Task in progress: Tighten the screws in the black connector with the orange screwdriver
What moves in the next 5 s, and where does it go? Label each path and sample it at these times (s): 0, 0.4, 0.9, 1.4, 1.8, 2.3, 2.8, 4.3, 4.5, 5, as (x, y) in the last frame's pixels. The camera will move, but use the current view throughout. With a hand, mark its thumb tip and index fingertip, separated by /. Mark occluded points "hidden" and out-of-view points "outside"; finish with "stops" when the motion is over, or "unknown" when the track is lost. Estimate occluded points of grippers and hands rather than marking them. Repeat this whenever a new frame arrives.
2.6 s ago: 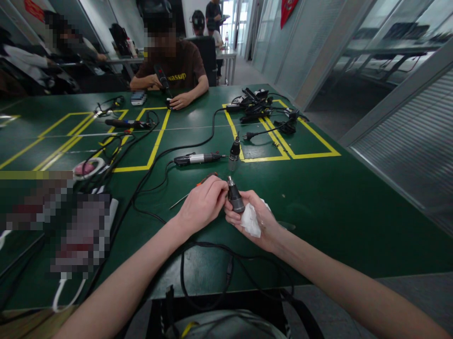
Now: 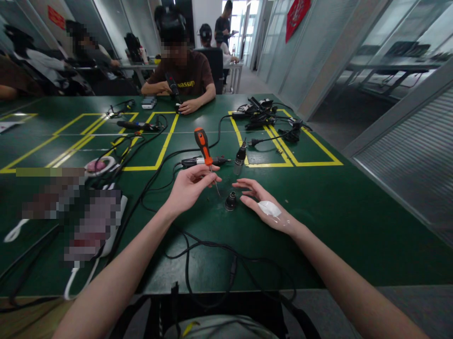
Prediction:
orange and black screwdriver: (208, 160) (229, 177) (225, 179) (223, 177) (222, 175) (221, 176) (226, 179) stops
left hand: (219, 176)/(219, 174) (232, 191)/(234, 197) (230, 190)/(234, 190) (228, 189)/(232, 189) (226, 188)/(229, 187) (227, 188)/(230, 188) (226, 191)/(230, 191) (227, 191)/(230, 190) (228, 194)/(223, 191) (228, 195)/(228, 192)
right hand: (239, 197)/(236, 183) (246, 188)/(239, 182) (235, 205)/(227, 193) (227, 209)/(224, 203) (228, 209)/(223, 201) (228, 209)/(225, 200) (228, 207)/(224, 200) (226, 209)/(224, 202) stops

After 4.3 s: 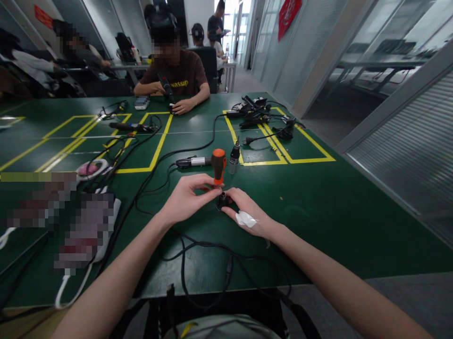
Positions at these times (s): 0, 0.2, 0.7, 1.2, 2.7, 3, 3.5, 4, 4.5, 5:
left hand: (221, 191)/(224, 190) (222, 194)/(217, 191) (222, 194)/(222, 191) (222, 195)/(222, 196) (223, 200)/(221, 193) (222, 197)/(220, 194) (222, 196)/(221, 193) (223, 193)/(223, 193) stops

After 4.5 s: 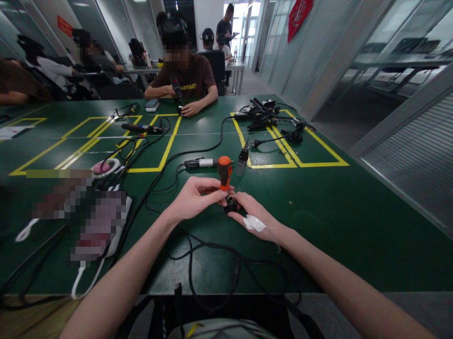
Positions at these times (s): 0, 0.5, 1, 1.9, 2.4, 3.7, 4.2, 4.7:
left hand: (232, 196)/(233, 194) (234, 194)/(233, 188) (233, 193)/(229, 188) (236, 198)/(226, 194) (235, 197)/(226, 193) (232, 193)/(229, 191) (233, 197)/(224, 190) (231, 191)/(231, 191)

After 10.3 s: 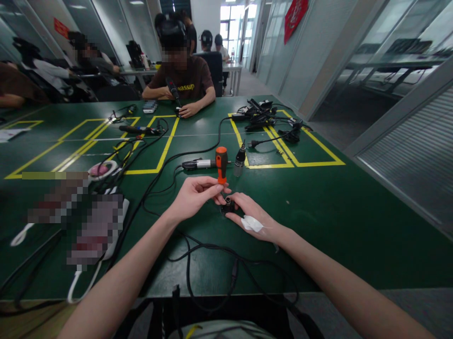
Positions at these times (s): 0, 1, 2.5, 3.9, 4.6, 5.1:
left hand: (227, 188)/(227, 190) (230, 198)/(223, 190) (229, 191)/(227, 191) stops

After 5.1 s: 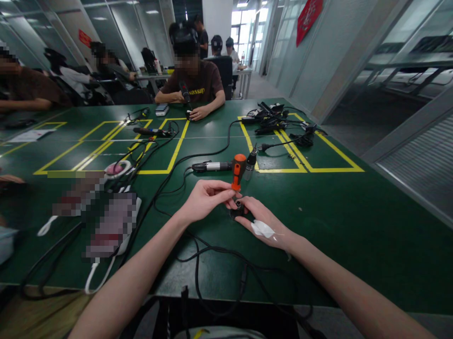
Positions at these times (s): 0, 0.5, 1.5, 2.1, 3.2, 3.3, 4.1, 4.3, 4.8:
orange and black screwdriver: (236, 185) (229, 184) (227, 184) (233, 184) (234, 190) (230, 189) (232, 186) stops
left hand: (240, 194)/(238, 195) (238, 194)/(238, 192) (239, 196)/(234, 192) (239, 194)/(238, 193) (242, 204)/(231, 196) (243, 203)/(230, 193) (241, 197)/(238, 194) stops

